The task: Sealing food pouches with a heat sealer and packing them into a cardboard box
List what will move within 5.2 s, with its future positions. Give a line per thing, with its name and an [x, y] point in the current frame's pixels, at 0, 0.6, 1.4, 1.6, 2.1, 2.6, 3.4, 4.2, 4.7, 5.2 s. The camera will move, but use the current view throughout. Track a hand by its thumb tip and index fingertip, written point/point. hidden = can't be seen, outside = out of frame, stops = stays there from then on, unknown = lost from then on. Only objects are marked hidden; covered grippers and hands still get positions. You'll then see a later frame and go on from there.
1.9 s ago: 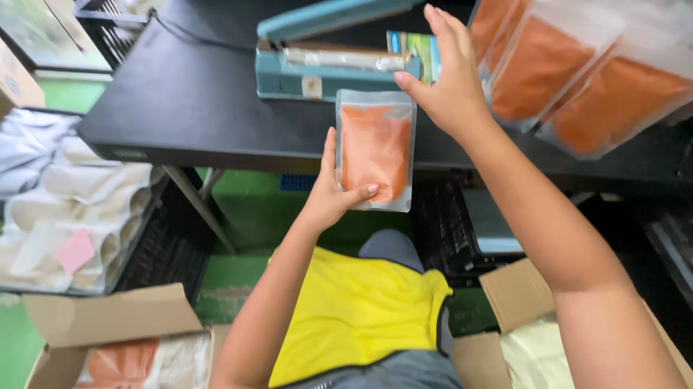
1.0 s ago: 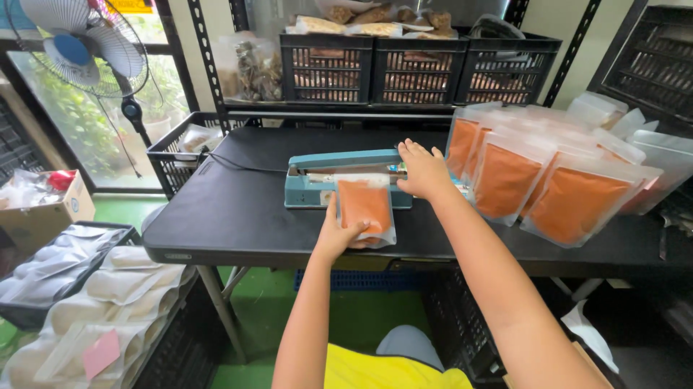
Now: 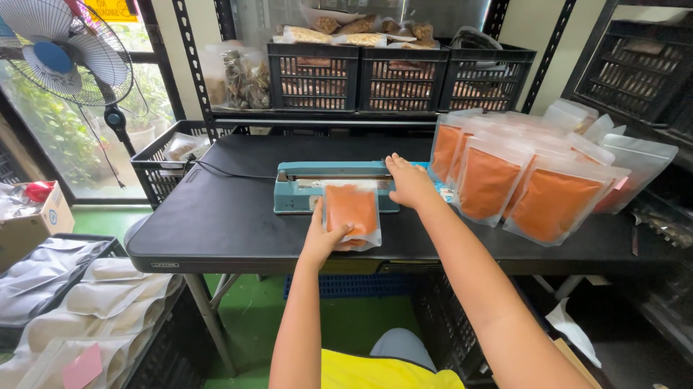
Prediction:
clear pouch of orange powder: [352, 214] [352, 215] [353, 216] [352, 216] [350, 215] [348, 206] [485, 212] [517, 194] stops
left hand: [354, 223]/[320, 199] [358, 225]/[322, 199] [357, 225]/[321, 199] [361, 227]/[325, 199] [358, 227]/[321, 200] [351, 229]/[329, 206] [473, 245]/[450, 200] [512, 262]/[511, 228] [515, 249]/[513, 217] [506, 248]/[502, 218]
right hand: [393, 193]/[389, 159] [396, 180]/[390, 172] [390, 180]/[389, 168] [389, 181]/[388, 168] [390, 178]/[390, 170] [387, 153]/[380, 129] [503, 170]/[499, 168] [542, 164]/[537, 158] [550, 182]/[561, 157] [566, 183]/[566, 158]

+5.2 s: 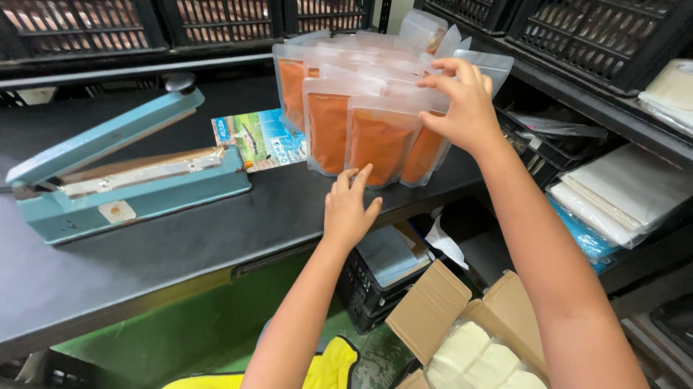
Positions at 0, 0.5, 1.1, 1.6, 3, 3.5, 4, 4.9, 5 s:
left hand: [378, 200]/[369, 166] [380, 194]/[379, 177] [382, 220]/[385, 207] [370, 226]/[381, 216] [365, 232]/[368, 223] [310, 230]/[313, 223] [87, 325]/[90, 312] outside outside
right hand: [423, 117]/[419, 87] [405, 176]/[405, 127] [404, 190]/[401, 145] [398, 183]/[393, 147] [426, 358]/[427, 344] unknown

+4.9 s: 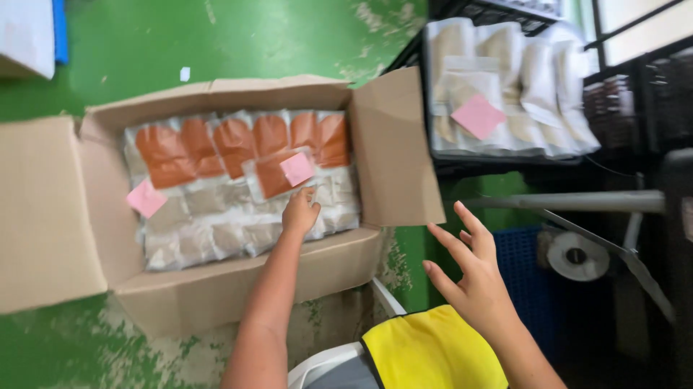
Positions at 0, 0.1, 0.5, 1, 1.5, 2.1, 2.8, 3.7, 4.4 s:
clear pouch of orange powder: [200, 146] [200, 146] [200, 146] [200, 146] [200, 146] [237, 184] [334, 214] outside outside
orange powder pouch with pink note: [281, 173] [281, 173] [281, 173] [281, 173] [281, 173] [300, 180] stops
clear pouch of orange powder: [271, 134] [271, 134] [271, 134] [271, 134] [271, 134] [268, 146] [273, 155] stops
clear pouch of orange powder: [235, 145] [235, 145] [235, 145] [235, 145] [235, 145] [262, 179] hidden hidden hidden
left hand: [315, 204]/[313, 191] [302, 207]/[299, 197] [263, 216]/[258, 214] [249, 198]/[236, 200] [230, 175]/[242, 181] [284, 217]/[282, 218] [346, 240]/[339, 241] outside outside
right hand: [427, 266]/[430, 229] [413, 253]/[412, 218] [361, 224]/[356, 198] [325, 227]/[320, 207] [335, 244]/[331, 228] [334, 243]/[329, 227] [397, 251]/[395, 236] outside outside

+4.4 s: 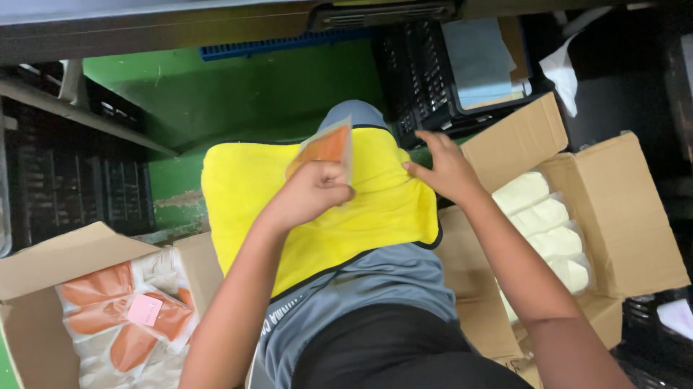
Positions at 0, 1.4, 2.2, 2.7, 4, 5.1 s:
clear pouch of orange powder: [323, 155] [340, 178] [347, 185] [343, 183] [341, 183] [347, 185]
yellow towel with black trim: [323, 205] [303, 214] [308, 213] [305, 213] [304, 214] [310, 208]
left hand: [349, 196]/[337, 199] [403, 205]/[390, 208] [387, 146]/[380, 156] [391, 155]/[372, 162] [385, 142]/[376, 158] [392, 150]/[376, 165]
right hand: [408, 165]/[417, 136] [403, 162]/[399, 168] [394, 169]/[391, 156] [402, 166]/[397, 157] [386, 199]/[383, 181] [401, 192]/[395, 172]

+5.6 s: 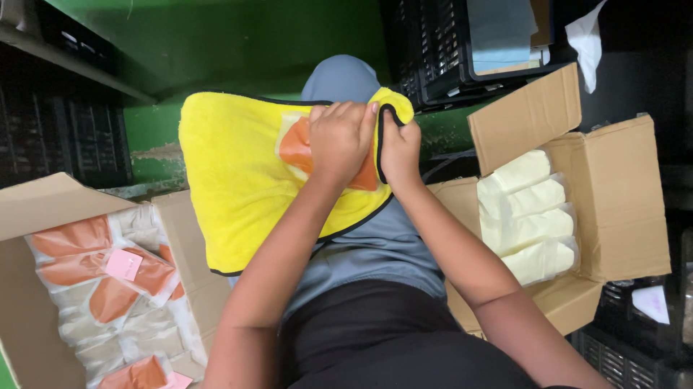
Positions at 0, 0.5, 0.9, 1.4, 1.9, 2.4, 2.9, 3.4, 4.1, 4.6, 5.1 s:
clear pouch of orange powder: [328, 150] [331, 129] [346, 128] [317, 158] outside outside outside outside outside outside outside
yellow towel with black trim: [284, 177] [293, 179] [293, 205] stops
left hand: [378, 107]/[364, 125] [344, 70]/[335, 102] [332, 99]/[329, 125] [324, 173]/[310, 107] [349, 113]/[310, 16] outside outside outside outside outside outside
right hand: [389, 110]/[380, 104] [396, 153]/[398, 136] [425, 124]/[430, 83] [353, 135]/[349, 142] outside unknown

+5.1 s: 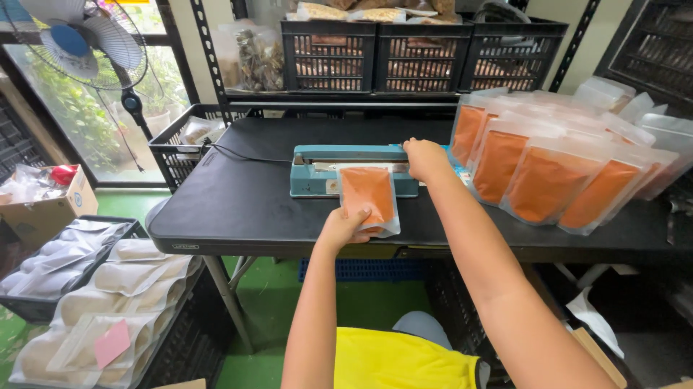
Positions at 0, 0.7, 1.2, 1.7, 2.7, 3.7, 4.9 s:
clear pouch of orange powder: [367, 199] [366, 198] [364, 199] [365, 195] [527, 183] [573, 173] [559, 180]
left hand: [370, 207]/[364, 208] [370, 206]/[364, 209] [369, 206]/[364, 209] [370, 206]/[364, 207] [495, 225]/[480, 196] [563, 263]/[541, 213] [391, 236]/[381, 208]
right hand: [420, 164]/[407, 146] [421, 160]/[408, 147] [422, 157]/[409, 147] [416, 140]/[405, 124] [544, 144]/[540, 143] [588, 145]/[581, 146] [419, 186]/[424, 160]

